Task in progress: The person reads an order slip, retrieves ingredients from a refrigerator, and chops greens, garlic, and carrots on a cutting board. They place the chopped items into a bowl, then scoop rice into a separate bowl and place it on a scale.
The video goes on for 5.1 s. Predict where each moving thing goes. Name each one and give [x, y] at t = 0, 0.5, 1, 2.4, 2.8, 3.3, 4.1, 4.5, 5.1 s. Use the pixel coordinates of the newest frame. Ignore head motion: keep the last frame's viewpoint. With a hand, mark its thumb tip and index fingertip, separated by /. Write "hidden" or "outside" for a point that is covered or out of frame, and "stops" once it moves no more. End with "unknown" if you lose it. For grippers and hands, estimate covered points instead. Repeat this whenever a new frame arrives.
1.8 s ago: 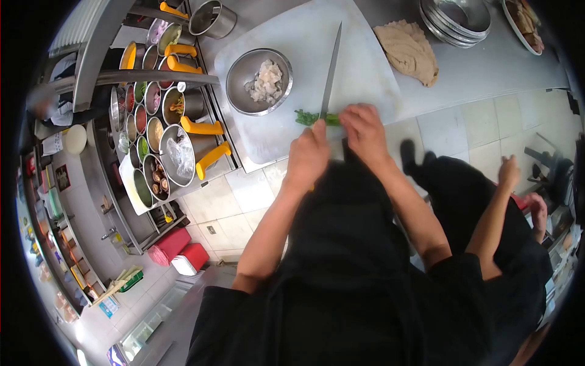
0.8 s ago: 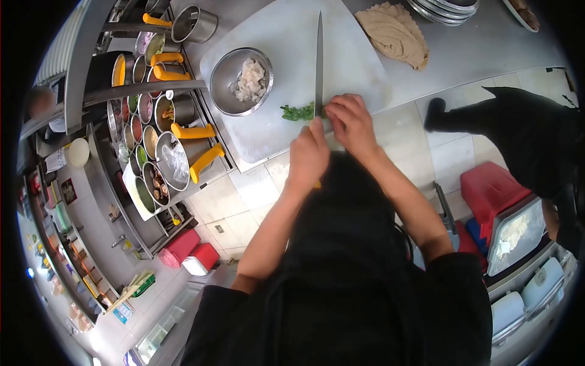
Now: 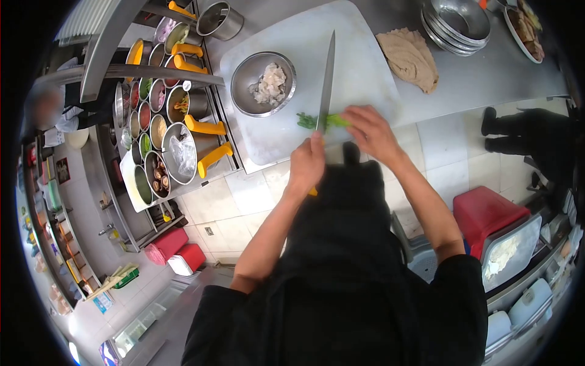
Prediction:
yellow-handled chef's knife: [324, 102] [325, 102] [326, 93] [328, 110] [333, 105] [332, 96] [337, 103] [295, 119] [300, 121]
leafy greens: [322, 121] [316, 120] [312, 120] [316, 120] [318, 119] [314, 117] [316, 117] [317, 117] [310, 126]
left hand: [317, 133]/[318, 151] [315, 132]/[312, 146] [318, 121]/[316, 136] [318, 141]/[314, 159] [323, 138]/[317, 151] [322, 129]/[318, 142] [329, 134]/[327, 147] [293, 127]/[284, 143] [297, 138]/[281, 142]
right hand: [352, 129]/[344, 115] [342, 128]/[335, 118] [338, 126]/[334, 116] [344, 126]/[338, 118] [342, 125]/[337, 117] [342, 124]/[338, 117] [343, 125]/[341, 120] [335, 121]/[336, 111] [269, 101]/[276, 96]

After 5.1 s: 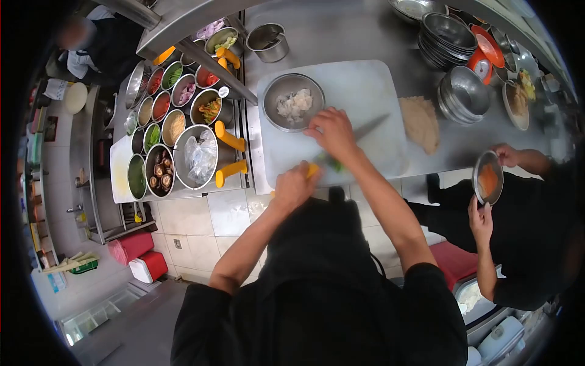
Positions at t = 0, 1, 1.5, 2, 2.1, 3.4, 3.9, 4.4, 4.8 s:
yellow-handled chef's knife: [327, 157] [284, 173] [281, 184] [246, 146] [244, 147] [258, 150] [311, 152] [333, 142] [337, 141]
leafy greens: [335, 164] [339, 155] [320, 135] [298, 114] [292, 108] hidden [297, 102] stops
brown shiitake mushroom: hidden hidden hidden hidden hidden [218, 117] [344, 153] [335, 157] [335, 156]
left hand: [322, 171]/[304, 172] [271, 174]/[271, 198] [274, 179]/[271, 203] [238, 156]/[250, 181] [235, 158]/[251, 180] [247, 174]/[257, 186] [292, 173]/[287, 185] [316, 160]/[304, 172] [318, 163]/[307, 174]
right hand: [307, 133]/[314, 130] [347, 146]/[357, 137] [323, 138]/[334, 129] [296, 85]/[302, 78] [292, 78]/[297, 75] [218, 131]/[216, 106] [344, 155]/[349, 138] [337, 166]/[339, 156] [338, 167]/[339, 158]

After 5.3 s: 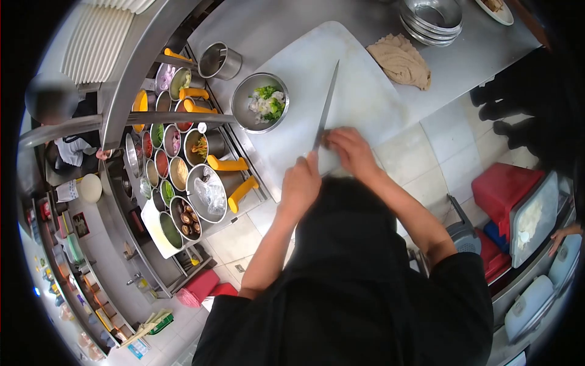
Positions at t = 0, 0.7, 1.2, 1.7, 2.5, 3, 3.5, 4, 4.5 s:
yellow-handled chef's knife: [323, 124] [326, 126] [331, 125] [332, 121] [307, 109] [305, 113] [300, 101] [294, 117] [307, 132]
brown shiitake mushroom: [326, 138] [326, 137] [326, 133] [327, 132] [326, 135] [318, 127] [316, 124] [321, 129] [317, 126]
left hand: [314, 152]/[310, 168] [320, 153]/[314, 170] [325, 154]/[319, 169] [326, 151]/[320, 166] [296, 144]/[295, 155] [293, 155]/[284, 161] [282, 123]/[303, 146] [281, 141]/[295, 164] [299, 161]/[299, 173]
right hand: [334, 145]/[331, 137] [335, 145]/[333, 138] [337, 143]/[336, 138] [342, 146]/[337, 141] [338, 144]/[314, 122] [324, 136]/[321, 119] [319, 111]/[305, 98] [327, 112]/[321, 101] [324, 137]/[322, 118]

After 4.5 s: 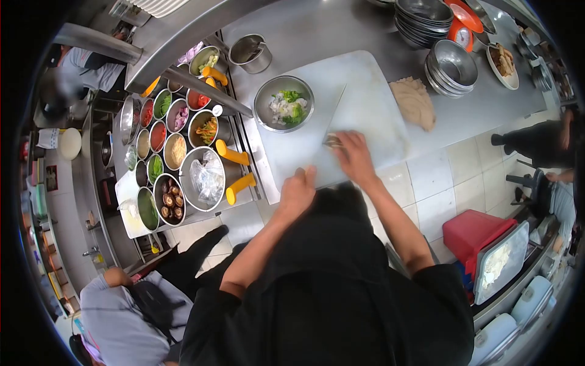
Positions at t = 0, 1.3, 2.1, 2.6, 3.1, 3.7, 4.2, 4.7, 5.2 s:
yellow-handled chef's knife: [324, 143] [334, 129] [337, 135] [338, 130] [338, 139] [340, 142] [342, 138] stops
left hand: [311, 168]/[304, 179] [325, 151]/[316, 164] [328, 160]/[318, 172] [333, 153]/[321, 160] [333, 159]/[323, 174] [332, 170]/[327, 173] [338, 160]/[327, 170] [340, 158]/[331, 170] [342, 159]/[332, 172]
right hand: [337, 151]/[340, 133] [340, 149]/[341, 140] [344, 147]/[345, 140] [345, 147]/[344, 140] [346, 147]/[345, 140] [350, 147]/[350, 141] [350, 146]/[349, 141] [351, 147]/[349, 142] [354, 149]/[351, 144]

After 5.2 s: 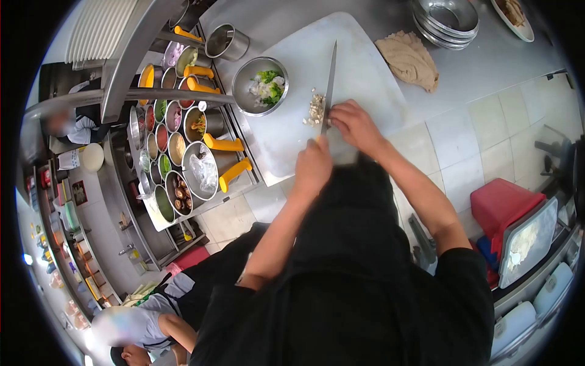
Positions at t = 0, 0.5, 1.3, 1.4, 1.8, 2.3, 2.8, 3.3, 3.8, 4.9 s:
yellow-handled chef's knife: [326, 112] [329, 102] [326, 97] [319, 95] [320, 102] [318, 104] [318, 129] [322, 129] [308, 124] [283, 158]
left hand: [324, 135]/[319, 149] [326, 126]/[320, 140] [321, 118]/[318, 134] [313, 118]/[314, 137] [311, 131]/[315, 147] [315, 135]/[306, 140] [324, 144]/[310, 140] [321, 148]/[305, 145] [302, 150]/[291, 151] [273, 170]/[284, 190]
right hand: [338, 122]/[333, 117] [337, 122]/[336, 119] [343, 124]/[341, 120] [342, 124]/[340, 119] [339, 113]/[340, 106] [332, 110]/[332, 104] [315, 125]/[328, 116] [331, 108]/[332, 102] [330, 75]/[325, 70] [302, 117]/[324, 89]

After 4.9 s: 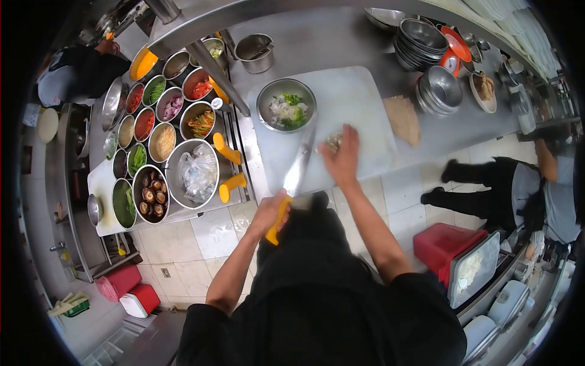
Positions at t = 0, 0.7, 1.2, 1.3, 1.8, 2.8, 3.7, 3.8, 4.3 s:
yellow-handled chef's knife: [294, 178] [303, 171] [260, 151] [263, 151] [300, 180] [258, 165] [374, 173] [389, 172] [445, 143]
brown shiitake mushroom: [334, 143] [300, 123] [273, 108] [274, 108] [280, 109] [280, 109] [280, 109] [280, 109] hidden
left hand: [284, 188]/[287, 210] [293, 179]/[297, 203] [251, 171]/[263, 194] [254, 170]/[265, 193] [280, 199]/[280, 220] [250, 190]/[251, 210] [370, 198]/[350, 197] [381, 198]/[363, 196] [438, 159]/[429, 152]
right hand: [321, 145]/[346, 126] [317, 106]/[317, 97] [276, 95]/[277, 91] [271, 97]/[273, 95] [355, 139]/[345, 129] [293, 107]/[292, 102] [444, 200]/[447, 196] [450, 194]/[455, 191] [464, 191]/[468, 191]

